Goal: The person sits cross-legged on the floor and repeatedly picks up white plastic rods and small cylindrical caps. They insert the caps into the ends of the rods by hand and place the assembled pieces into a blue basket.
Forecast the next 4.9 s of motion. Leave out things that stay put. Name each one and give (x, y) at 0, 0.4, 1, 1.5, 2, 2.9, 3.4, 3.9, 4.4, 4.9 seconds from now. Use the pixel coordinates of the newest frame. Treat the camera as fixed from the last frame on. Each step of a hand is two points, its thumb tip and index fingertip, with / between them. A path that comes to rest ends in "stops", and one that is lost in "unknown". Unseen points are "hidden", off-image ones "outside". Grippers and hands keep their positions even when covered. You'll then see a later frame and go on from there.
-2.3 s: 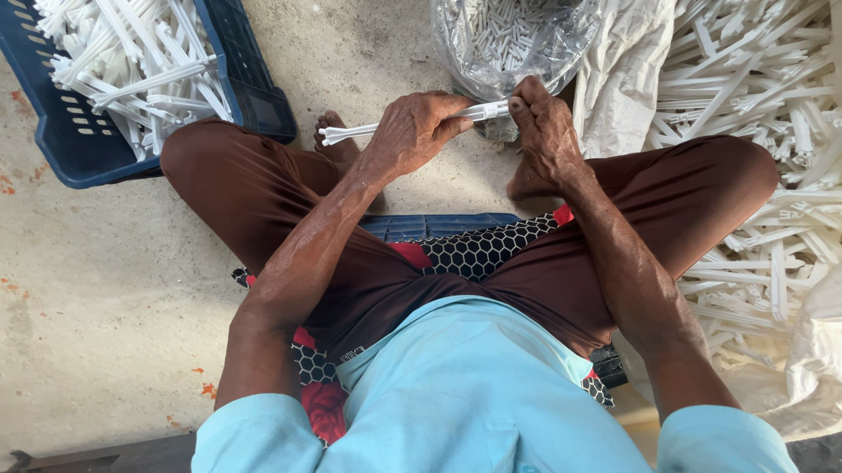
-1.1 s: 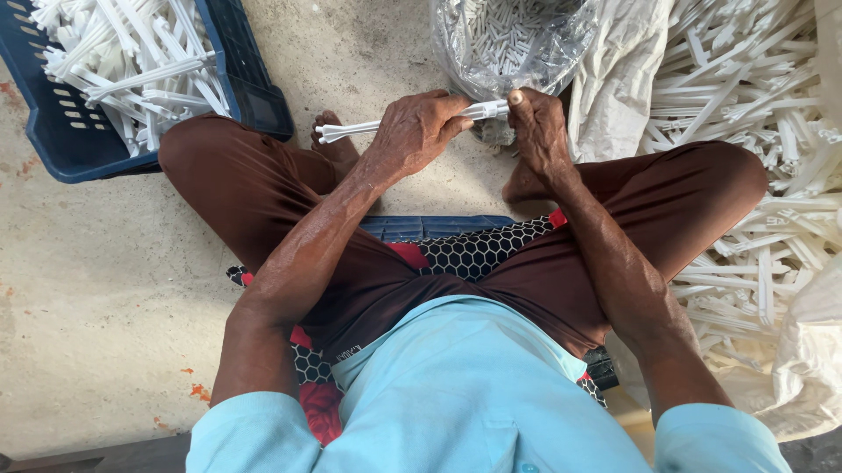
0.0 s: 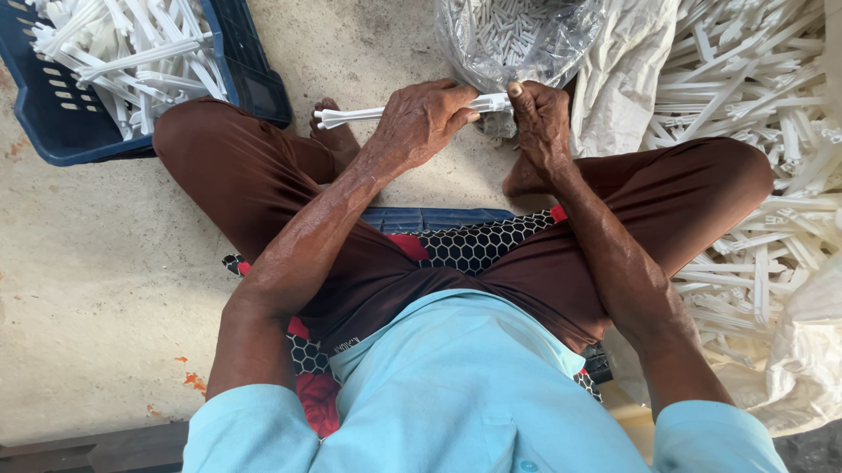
handful of small white caps: hidden hidden hidden hidden hidden hidden (577, 116) (615, 86) (804, 154) hidden
left hand: (476, 120)/(472, 109) (476, 119)/(472, 106) (473, 117)/(470, 102) (473, 119)/(469, 101) (468, 115)/(466, 91) (473, 115)/(475, 94) unknown
right hand: (515, 84)/(517, 117) (512, 83)/(520, 106) (513, 90)/(519, 111) (514, 87)/(512, 122) (511, 87)/(510, 122) (529, 97)/(525, 128) (600, 75)/(581, 89) (633, 38)/(626, 51) outside/(827, 129) (672, 104)/(686, 87)

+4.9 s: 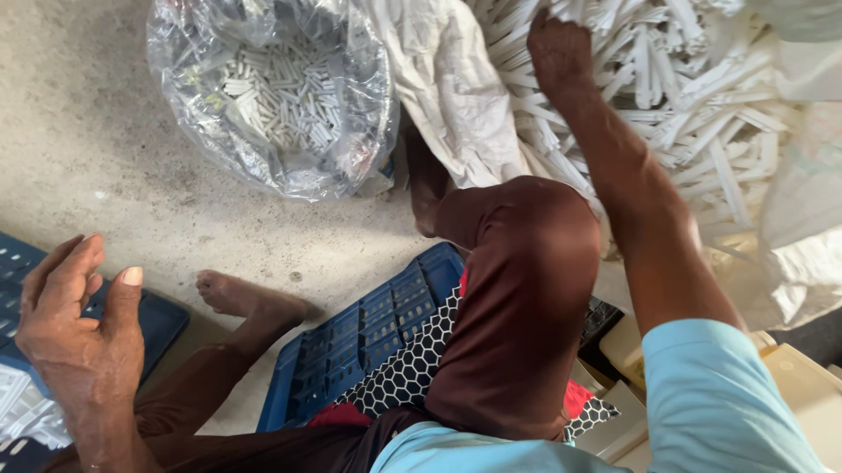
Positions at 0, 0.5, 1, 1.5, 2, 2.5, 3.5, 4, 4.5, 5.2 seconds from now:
white plastic rod: hidden hidden (730, 63) (214, 392) (125, 393) (197, 392) (236, 348) (239, 353) (255, 345) (264, 366)
white plastic rod: hidden hidden (761, 40) (235, 389) (291, 310) (294, 308) (199, 377) (200, 381) (211, 368) (222, 367)
handful of small white caps: hidden hidden hidden hidden hidden hidden (368, 282) (356, 296) (363, 322) hidden
left hand: (136, 272)/(99, 247) (148, 280)/(108, 246) (195, 352)/(145, 302) (224, 432)/(237, 370) (142, 425)/(166, 377) (222, 412)/(212, 380) (224, 380)/(226, 351) (230, 382)/(230, 353) (241, 370)/(241, 345) (250, 368)/(250, 350)
right hand: (543, 51)/(547, 22) (573, 94)/(583, 102) (645, 145)/(646, 138) (266, 441)/(281, 409) (304, 365)/(333, 341) (318, 359)/(342, 329) (346, 260)/(338, 252) (333, 275)/(314, 272) (327, 297)/(318, 286) (323, 330)/(324, 311)

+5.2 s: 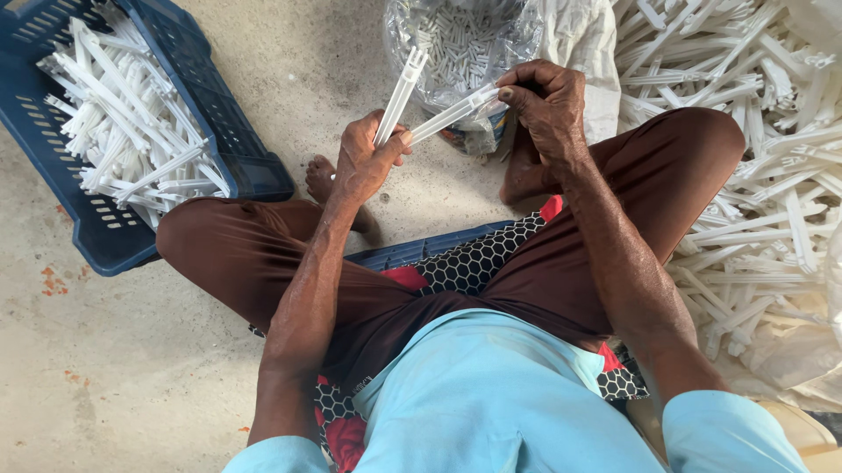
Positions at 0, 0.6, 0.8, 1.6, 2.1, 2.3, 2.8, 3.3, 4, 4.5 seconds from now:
white plastic rod: (424, 130) (417, 138) (417, 139) (417, 137) (417, 139) stops
right hand: (497, 92)/(500, 84) (491, 90)/(500, 97) (494, 82)/(504, 104) (503, 82)/(508, 117) (500, 85)/(507, 107) (500, 85)/(503, 112) (499, 88)/(502, 110) (501, 99)/(506, 117) (500, 95)/(500, 120) (498, 98)/(500, 121)

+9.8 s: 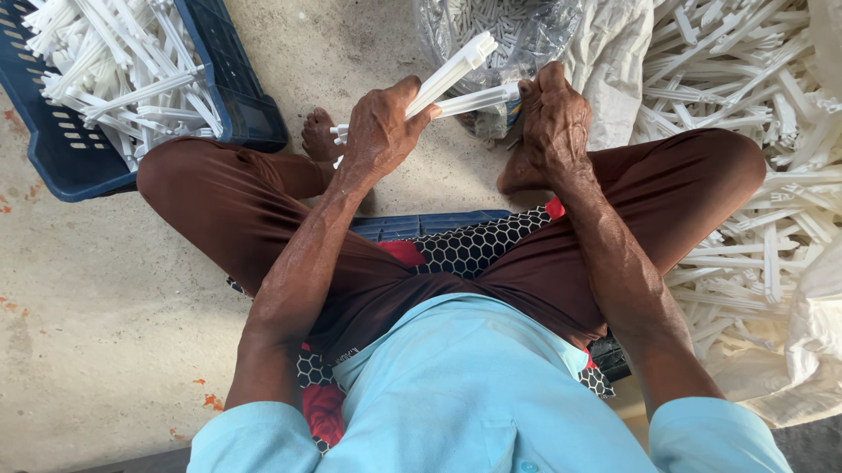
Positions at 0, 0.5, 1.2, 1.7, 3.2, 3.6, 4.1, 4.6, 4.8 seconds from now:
white plastic rod: (428, 112) (430, 110) (282, 45) hidden hidden hidden hidden hidden hidden
white plastic rod: (417, 101) (420, 103) (259, 50) hidden hidden hidden hidden hidden hidden
handful of small white caps: hidden hidden (569, 120) (536, 112) hidden hidden hidden hidden hidden
left hand: (438, 109)/(421, 103) (438, 110)/(422, 104) (288, 48)/(254, 35) (197, 4)/outside (438, 109)/(438, 106) stops
right hand: (526, 77)/(536, 89) (528, 69)/(534, 104) (580, 76)/(572, 97) (528, 86)/(536, 81) (504, 86)/(503, 78) (507, 82)/(513, 77) (512, 70)/(519, 82) (511, 74)/(518, 85) (511, 78)/(518, 81)

